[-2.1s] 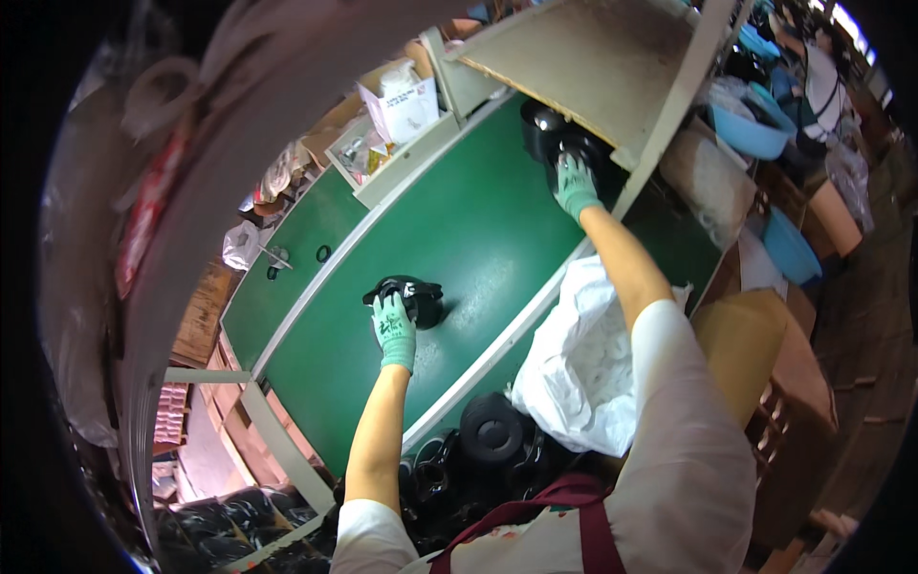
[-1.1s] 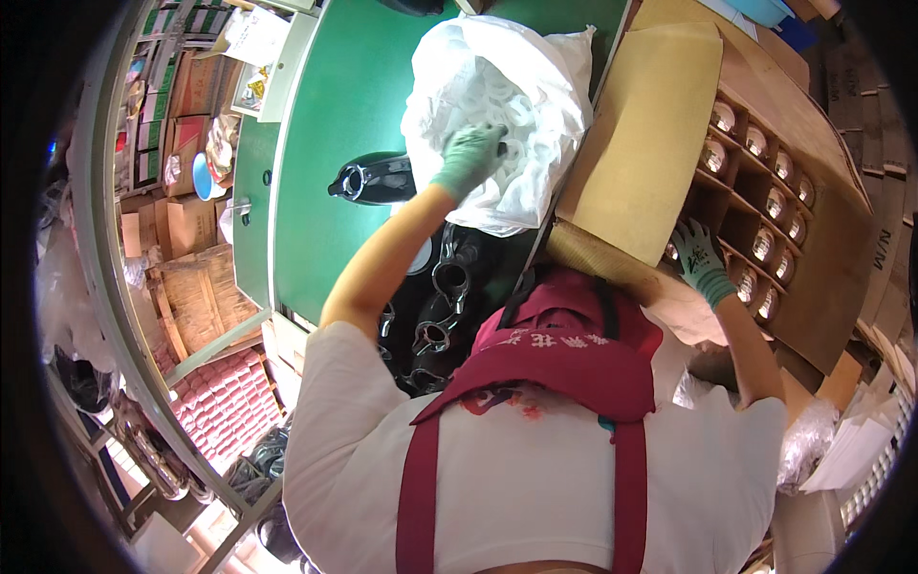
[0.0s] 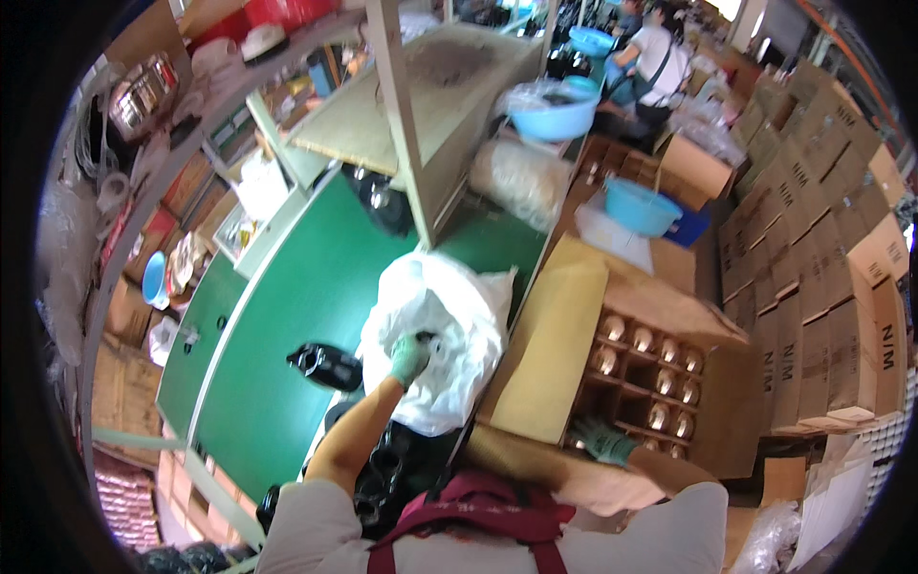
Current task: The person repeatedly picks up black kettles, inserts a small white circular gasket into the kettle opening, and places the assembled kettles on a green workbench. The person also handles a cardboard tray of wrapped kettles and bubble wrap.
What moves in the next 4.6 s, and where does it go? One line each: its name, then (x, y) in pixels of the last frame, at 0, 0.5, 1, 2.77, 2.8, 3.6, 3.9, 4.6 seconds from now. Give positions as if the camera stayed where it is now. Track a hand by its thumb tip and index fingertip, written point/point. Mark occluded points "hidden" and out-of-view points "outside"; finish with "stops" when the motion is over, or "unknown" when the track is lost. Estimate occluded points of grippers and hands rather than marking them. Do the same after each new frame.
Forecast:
black kettle: (327, 366) (327, 366) (327, 366) (327, 366) (327, 366) (338, 372) (293, 338) (365, 399)
shiny silver flask liner: (577, 439) (596, 434) (598, 375) (416, 375) (420, 373) (447, 367) (449, 355) hidden
left hand: (430, 339)/(434, 329) (426, 343)/(429, 333) (434, 341)/(443, 328) (335, 387)/(324, 354) (328, 381)/(313, 349) (317, 357)/(317, 345) (271, 358)/(267, 344) (315, 417)/(312, 380)
right hand: (582, 442)/(571, 432) (605, 459)/(607, 417) (605, 424)/(616, 395) (426, 405)/(441, 363) (434, 397)/(444, 361) (484, 362)/(443, 360) (480, 357)/(450, 347) (431, 385)/(420, 345)

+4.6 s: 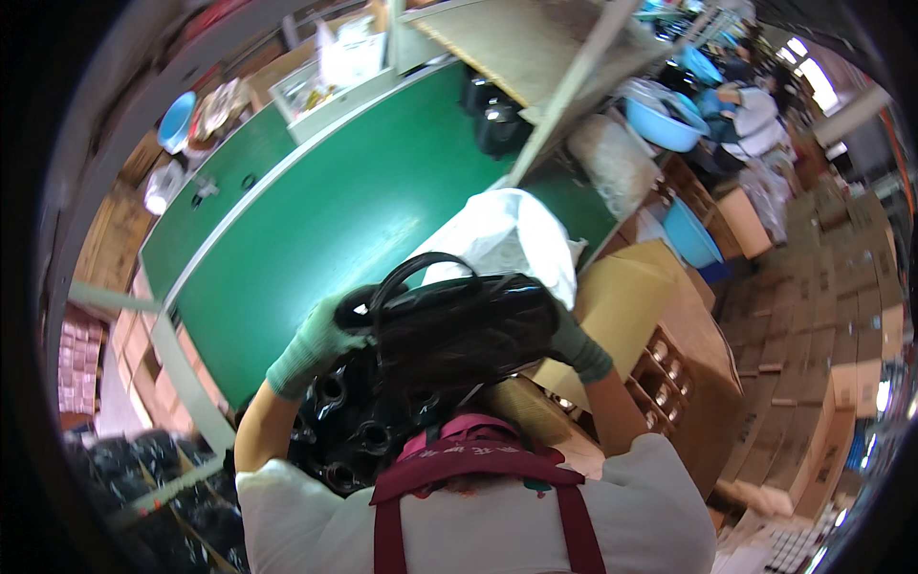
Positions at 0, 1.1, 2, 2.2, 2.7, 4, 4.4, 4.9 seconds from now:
black kettle: (452, 330) (445, 116) (457, 111) stops
black kettle: (337, 385) (337, 385) (337, 385) (337, 385) (337, 385) (337, 385) (337, 385) (343, 366)
shiny silver flask liner: hidden hidden (603, 436) (597, 431) (641, 423) (561, 357) (545, 347) (543, 351)
white ring gasket: hidden hidden hidden hidden hidden (544, 343) (521, 335) (542, 331)
left hand: (389, 339)/(389, 292) (371, 311)/(337, 271) (488, 285)/(487, 273) (473, 292)/(481, 271) (538, 286)/(537, 277) (539, 372)/(547, 331) (529, 399)/(515, 334) (340, 381)/(333, 351)
right hand: (516, 332)/(514, 287) (442, 140)/(437, 115) (587, 445)/(619, 432) (576, 438)/(615, 426) (645, 446)/(657, 430) (531, 394)/(587, 362) (525, 388)/(571, 364) (571, 362)/(532, 347)

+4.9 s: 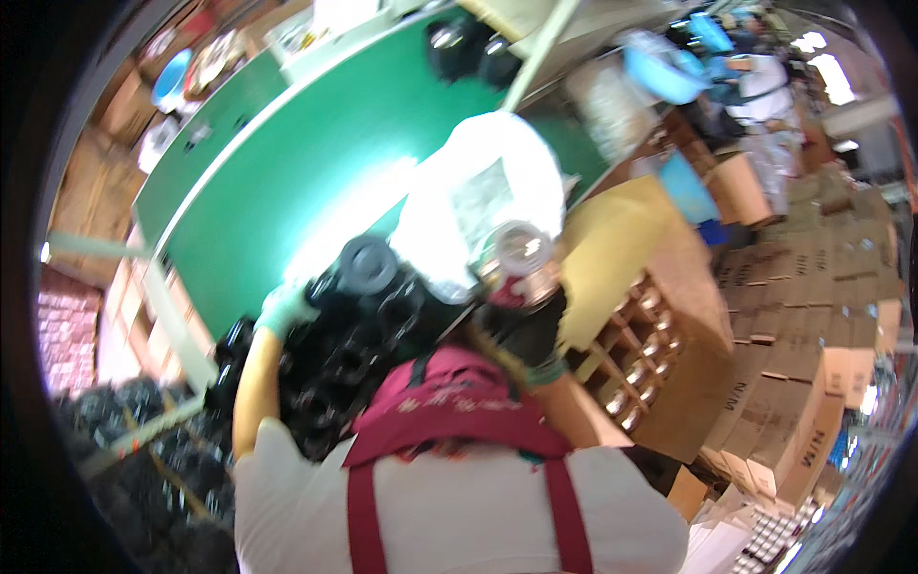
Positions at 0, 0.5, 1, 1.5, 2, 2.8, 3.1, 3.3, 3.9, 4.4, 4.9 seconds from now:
black kettle: (321, 294) (270, 271) (413, 277) (376, 115) (450, 68) stops
shiny silver flask liner: (519, 267) (458, 273) hidden hidden hidden hidden hidden hidden hidden hidden hidden
shiny silver flask liner: hidden hidden hidden hidden hidden (601, 399) (600, 397) (615, 391) (564, 303) (528, 300) (543, 281)
white ring gasket: (519, 245) (414, 262) hidden hidden hidden hidden hidden hidden hidden hidden hidden
white ring gasket: hidden hidden hidden hidden hidden hidden hidden hidden (552, 285) (503, 285) (531, 260)
left hand: (319, 311)/(313, 281) (198, 284)/(204, 260) (340, 301)/(345, 239) (326, 208)/(299, 181) (332, 266)/(329, 245) (448, 224)/(451, 209) (477, 225)/(473, 216) (488, 203)/(487, 194) (542, 273)/(552, 251) (445, 288)/(453, 265) (411, 313)/(421, 295)
right hand: (549, 277)/(509, 264) (504, 281)/(471, 264) (471, 274)/(459, 234) (405, 128)/(411, 90) (422, 102)/(432, 77) (599, 391)/(618, 395) (583, 400)/(616, 394) (600, 398)/(637, 394) (568, 344)/(592, 325) (524, 340)/(553, 305) (555, 304)/(540, 273)

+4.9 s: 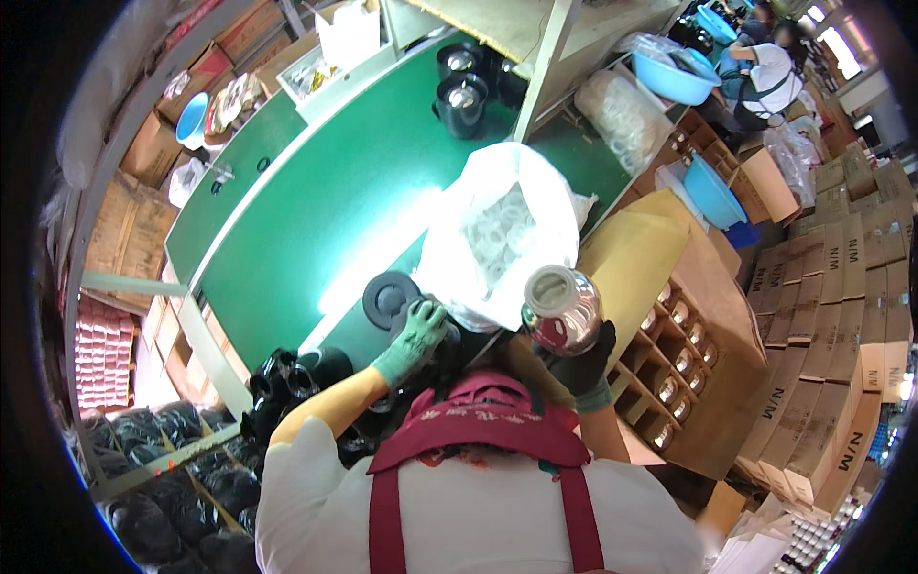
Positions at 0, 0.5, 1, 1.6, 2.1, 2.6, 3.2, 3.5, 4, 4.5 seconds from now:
black kettle: (430, 339) (422, 307) (468, 303) (391, 114) (414, 99) stops
shiny silver flask liner: (562, 310) (531, 302) hidden hidden hidden hidden hidden hidden hidden hidden
left hand: (437, 343)/(446, 326) (366, 291)/(384, 271) (408, 317)/(411, 271) (319, 275)/(309, 269) (227, 275)/(232, 242) unknown
right hand: (574, 332)/(560, 301) (553, 309)/(538, 286) (510, 307)/(504, 258) (397, 141)/(393, 111) (394, 115)/(389, 91) (583, 384)/(556, 367) (728, 445)/(762, 436) (741, 380)/(762, 365) (570, 365)/(586, 351) (554, 353)/(583, 339)

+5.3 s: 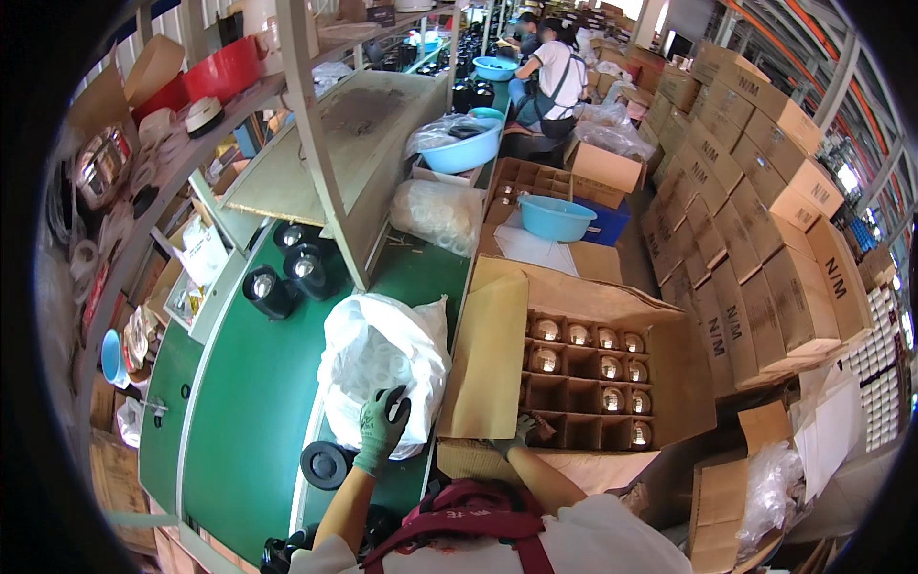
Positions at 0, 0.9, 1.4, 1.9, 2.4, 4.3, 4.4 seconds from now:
black kettle: (367, 530) (367, 530) (367, 530) (370, 529) (310, 518) (291, 307) (291, 307)
black kettle: (311, 546) (311, 546) (311, 546) (311, 546) hidden (297, 497) (297, 494)
shiny silver flask liner: (534, 428) (474, 430) (409, 445) (396, 429) (409, 445) hidden hidden
white ring gasket: hidden (404, 446) (386, 444) (359, 441) (383, 464) hidden hidden
left hand: (408, 404)/(403, 389) (388, 444)/(388, 422) (370, 480)/(331, 448) (368, 549)/(343, 528) (278, 534)/(279, 521) (321, 515)/(288, 479) (318, 513)/(284, 478)
right hand: (479, 438)/(503, 410) (502, 451)/(490, 426) (422, 486)/(420, 430) (417, 452)/(411, 420) (422, 452)/(410, 432) (544, 306)/(548, 288) (581, 313)/(587, 297)

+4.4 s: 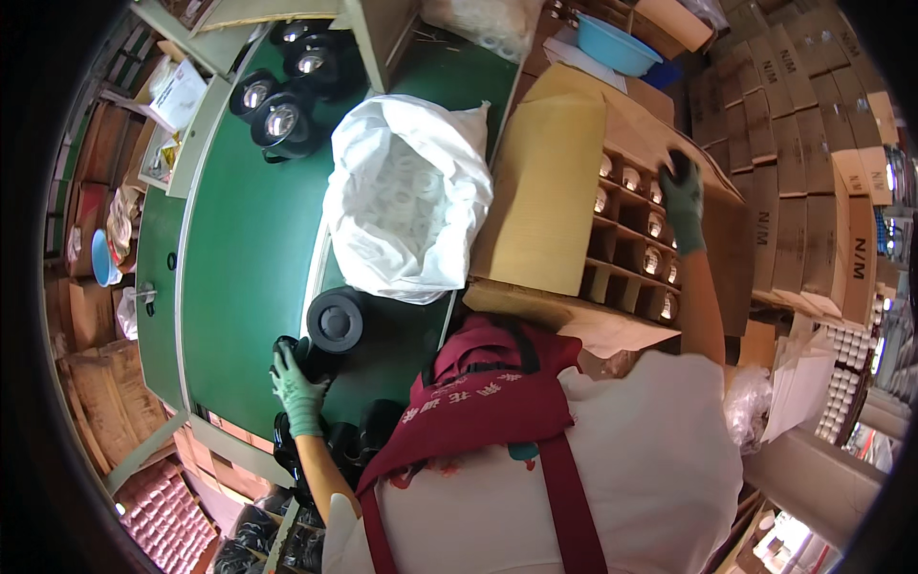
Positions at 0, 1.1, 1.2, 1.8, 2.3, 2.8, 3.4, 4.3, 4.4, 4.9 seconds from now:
shiny silver flask liner: hidden (667, 254) (673, 249) (488, 247) (442, 233) (431, 239) (439, 211) (412, 250) (407, 258) (375, 305)
white ring gasket: hidden hidden hidden hidden hidden hidden hidden hidden (370, 331) (353, 317)
left hand: (325, 377)/(285, 342) (421, 218)/(402, 201) (424, 210)/(399, 182) (444, 248)/(423, 206) (395, 246)/(378, 223) (411, 239)/(399, 217) (353, 237)/(347, 223) (398, 315)/(339, 288) (400, 334)/(341, 295) (303, 366)/(284, 365)
right hand: (658, 167)/(667, 151) (657, 267)/(695, 255) (676, 266)/(690, 255) (540, 253)/(503, 233) (503, 220)/(437, 224) (479, 228)/(431, 223) (460, 217)/(442, 201) (418, 299)/(422, 243) (427, 279)/(409, 248) (411, 312)/(381, 280)

